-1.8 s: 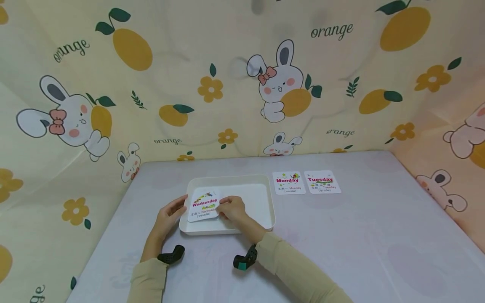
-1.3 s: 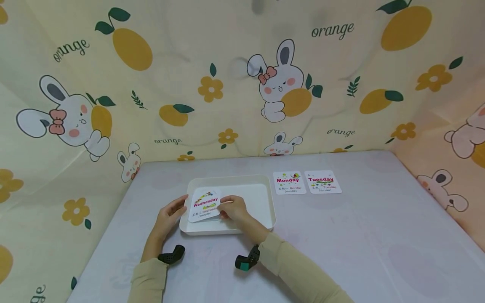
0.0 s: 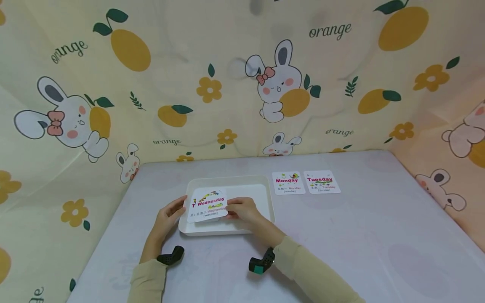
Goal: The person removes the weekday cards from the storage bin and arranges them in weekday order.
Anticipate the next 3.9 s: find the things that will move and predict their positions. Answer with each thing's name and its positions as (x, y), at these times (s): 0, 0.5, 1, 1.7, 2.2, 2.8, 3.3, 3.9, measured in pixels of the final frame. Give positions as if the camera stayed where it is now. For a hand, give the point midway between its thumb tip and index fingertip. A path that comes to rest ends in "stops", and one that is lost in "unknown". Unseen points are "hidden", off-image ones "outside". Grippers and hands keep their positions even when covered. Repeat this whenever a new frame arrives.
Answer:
Wednesday flashcard: (211, 204) (216, 204) (229, 199) (246, 198) (257, 193) (274, 187) (287, 184) (302, 180)
right hand: (230, 206) (236, 204) (250, 201) (268, 200) (279, 195) (295, 191) (308, 188) (323, 183)

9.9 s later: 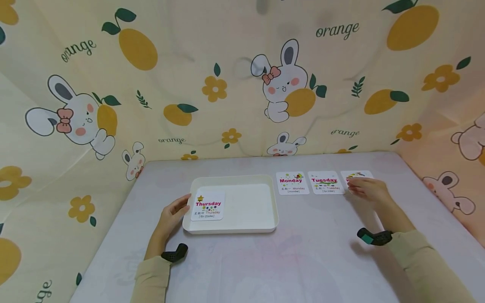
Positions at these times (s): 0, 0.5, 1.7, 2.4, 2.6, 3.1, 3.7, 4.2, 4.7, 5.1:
right hand: (353, 179) (339, 180) (305, 191) (285, 199) (280, 201) (267, 204) (251, 204) (241, 202) (233, 206) (230, 206)

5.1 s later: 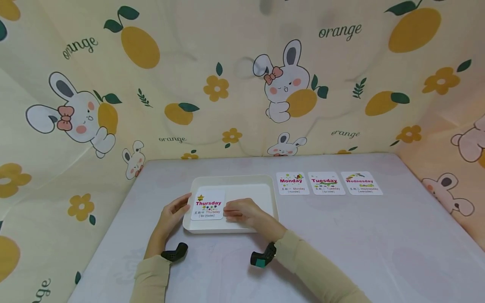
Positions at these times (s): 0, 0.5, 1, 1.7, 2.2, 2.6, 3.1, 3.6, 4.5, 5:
Thursday flashcard: (208, 205) (208, 204) (207, 204) (209, 203) (210, 202) (215, 202) (225, 203) (240, 204) (277, 208) (291, 207)
right hand: (230, 206) (228, 205) (224, 205) (225, 203) (228, 202) (234, 203) (245, 205) (262, 207) (297, 209) (311, 209)

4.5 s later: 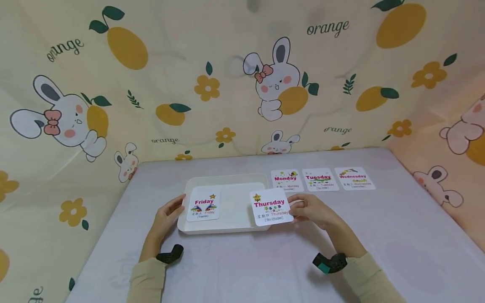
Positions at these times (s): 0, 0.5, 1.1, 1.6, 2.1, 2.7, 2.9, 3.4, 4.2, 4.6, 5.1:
Thursday flashcard: (271, 206) (285, 205) (293, 208) stops
right hand: (291, 206) (305, 206) (312, 210) (313, 213) (313, 217) (315, 216) (312, 211) (294, 202) (258, 205) (243, 206) (230, 207)

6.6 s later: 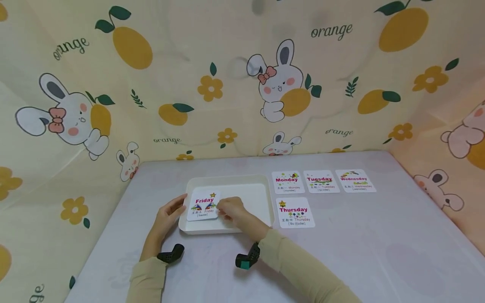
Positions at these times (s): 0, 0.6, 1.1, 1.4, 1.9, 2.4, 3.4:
Friday flashcard: (204, 204) (204, 203) (205, 203) (205, 202) (205, 202) (208, 201) (224, 201)
right hand: (222, 206) (222, 206) (223, 205) (223, 205) (223, 205) (227, 204) (244, 204)

